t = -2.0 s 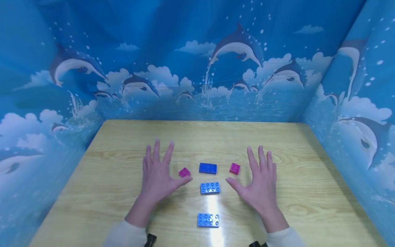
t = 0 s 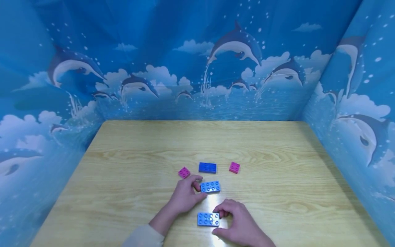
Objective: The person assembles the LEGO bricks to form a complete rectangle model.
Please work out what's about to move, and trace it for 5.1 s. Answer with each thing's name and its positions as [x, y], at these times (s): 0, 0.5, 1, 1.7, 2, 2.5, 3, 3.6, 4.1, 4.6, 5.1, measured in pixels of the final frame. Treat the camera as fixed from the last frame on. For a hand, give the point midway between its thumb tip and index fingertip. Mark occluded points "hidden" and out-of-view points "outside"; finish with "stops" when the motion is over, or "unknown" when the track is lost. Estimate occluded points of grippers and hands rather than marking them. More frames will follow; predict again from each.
light blue 2x4 brick: [210, 187] [210, 187] [207, 189] [201, 190] stops
light blue 2x4 brick: [208, 220] [209, 219] [217, 215] [223, 205] [225, 200] [222, 194] [220, 192] stops
left hand: [204, 187] [204, 189] [201, 191] [195, 191] stops
right hand: [212, 225] [214, 222] [222, 218] [229, 210] [230, 204] [228, 197] [226, 195] [224, 195] [222, 181] [214, 172] [212, 169]

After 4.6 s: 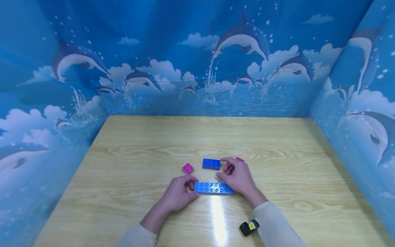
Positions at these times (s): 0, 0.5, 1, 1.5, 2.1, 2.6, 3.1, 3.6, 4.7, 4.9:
dark blue 2x4 brick: [211, 164] [211, 164] [212, 165] [215, 167] [216, 176] [217, 182] [216, 185] stops
left hand: [198, 189] [198, 189] [198, 189] [198, 189] [198, 189] [198, 189] [199, 189] [206, 187] stops
right hand: [218, 168] [216, 166] [216, 166] [220, 170] [221, 179] [222, 185] [221, 187] stops

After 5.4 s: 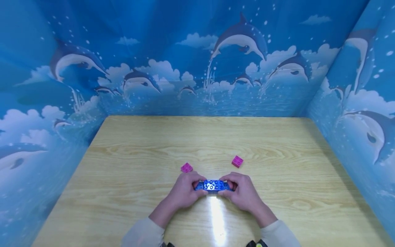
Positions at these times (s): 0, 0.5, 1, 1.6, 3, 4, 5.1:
light blue 2x4 brick: [226, 188] [227, 187] [226, 183] [224, 180] [221, 184] stops
pink 2x2 brick: [237, 161] [237, 161] [237, 161] [237, 161] [237, 161] [229, 172] [226, 177]
left hand: [206, 188] [207, 188] [205, 183] [203, 181] [194, 180] [197, 183] [197, 184]
right hand: [218, 188] [218, 188] [217, 183] [220, 177] [238, 161] [229, 173] [226, 180]

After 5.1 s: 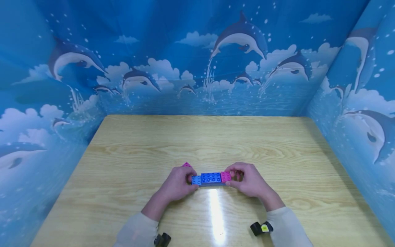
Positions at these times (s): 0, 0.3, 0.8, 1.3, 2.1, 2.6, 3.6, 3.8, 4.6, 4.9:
pink 2x2 brick: [186, 165] [186, 165] [186, 165] [186, 165] [186, 165] [186, 165] [191, 171] [193, 175] [197, 179] [197, 179]
left hand: [197, 184] [197, 183] [198, 183] [198, 183] [197, 182] [187, 168] [191, 175] [193, 178] [197, 182] [197, 183]

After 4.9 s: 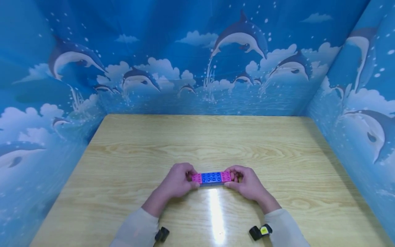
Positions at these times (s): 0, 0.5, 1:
left hand: [197, 183] [198, 181] [196, 174]

